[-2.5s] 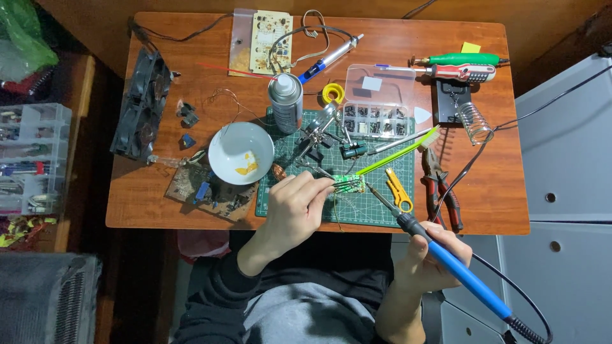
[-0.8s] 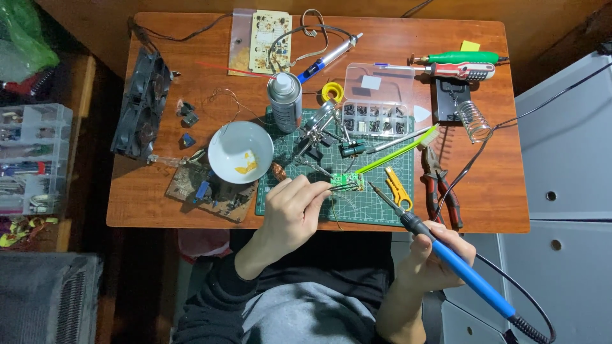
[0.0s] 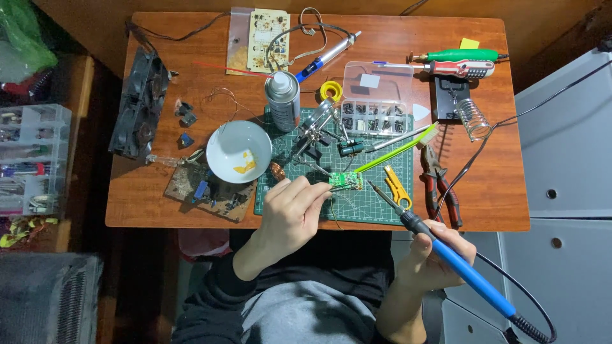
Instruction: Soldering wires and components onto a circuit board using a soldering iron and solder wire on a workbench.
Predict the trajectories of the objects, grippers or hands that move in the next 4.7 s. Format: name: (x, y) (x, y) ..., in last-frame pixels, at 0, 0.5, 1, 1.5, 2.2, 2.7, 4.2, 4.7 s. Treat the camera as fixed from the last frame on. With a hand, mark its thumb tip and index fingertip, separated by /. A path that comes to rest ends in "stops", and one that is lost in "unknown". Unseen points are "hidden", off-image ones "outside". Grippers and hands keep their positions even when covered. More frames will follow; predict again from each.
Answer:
blue soldering iron: (445, 251) (450, 247) (452, 238) stops
black tweezers: (333, 189) (326, 187) (322, 189) (319, 189) stops
left hand: (329, 190)/(328, 188) (320, 188)/(322, 185) (314, 193)/(317, 186) (312, 193)/(314, 186) (310, 195)/(312, 188) (309, 196)/(311, 189) stops
right hand: (425, 238)/(440, 231) (430, 234)/(439, 225) (427, 222)/(433, 217) stops

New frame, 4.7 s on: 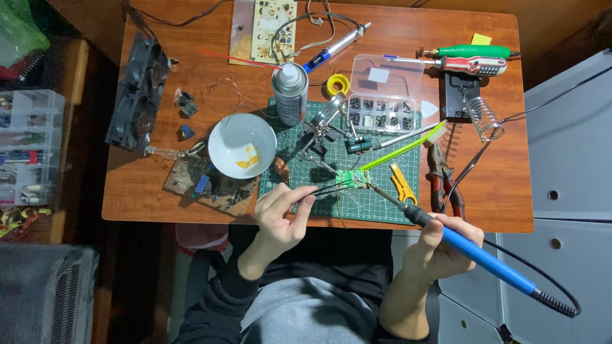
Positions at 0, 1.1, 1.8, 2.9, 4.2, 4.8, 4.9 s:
black tweezers: (322, 190) (304, 194) hidden hidden hidden hidden hidden
left hand: (312, 197)/(314, 189) (301, 195)/(301, 194) (351, 189)/(351, 177) (352, 182)/(355, 181) (350, 175)/(354, 176) stops

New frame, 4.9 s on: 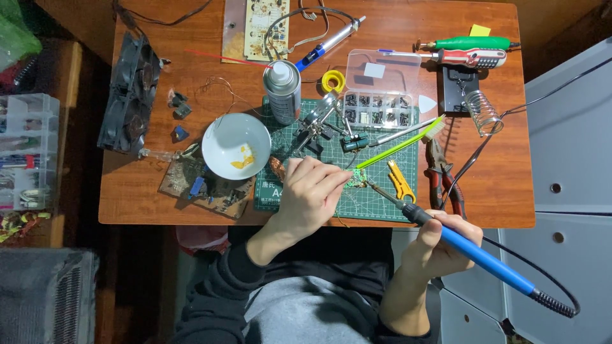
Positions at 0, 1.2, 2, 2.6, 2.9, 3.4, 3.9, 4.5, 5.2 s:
blue soldering iron: (457, 242) (447, 247) (444, 247) stops
right hand: (442, 223)/(441, 218) (422, 226)/(434, 225) (421, 231)/(435, 225) (418, 231)/(433, 226) (417, 231)/(433, 226) (417, 229)/(433, 226) (417, 231)/(432, 228) (421, 230)/(435, 226) (415, 226)/(430, 226)

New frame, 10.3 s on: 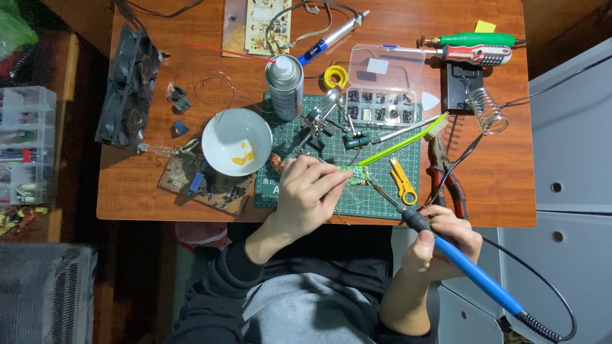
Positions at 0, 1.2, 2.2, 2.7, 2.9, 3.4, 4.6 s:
blue soldering iron: (447, 249) (453, 274) (463, 269) (463, 261) (463, 260) (463, 259) (460, 254)
left hand: (347, 177)/(349, 174) (312, 202)/(314, 197) (329, 181)/(331, 168) (333, 182)/(336, 172) (334, 181)/(338, 172) (334, 181)/(337, 175) (341, 188)/(342, 178)
right hand: (426, 229)/(439, 228) (435, 256)/(444, 250) (446, 246)/(454, 248) (443, 238)/(453, 241) stops

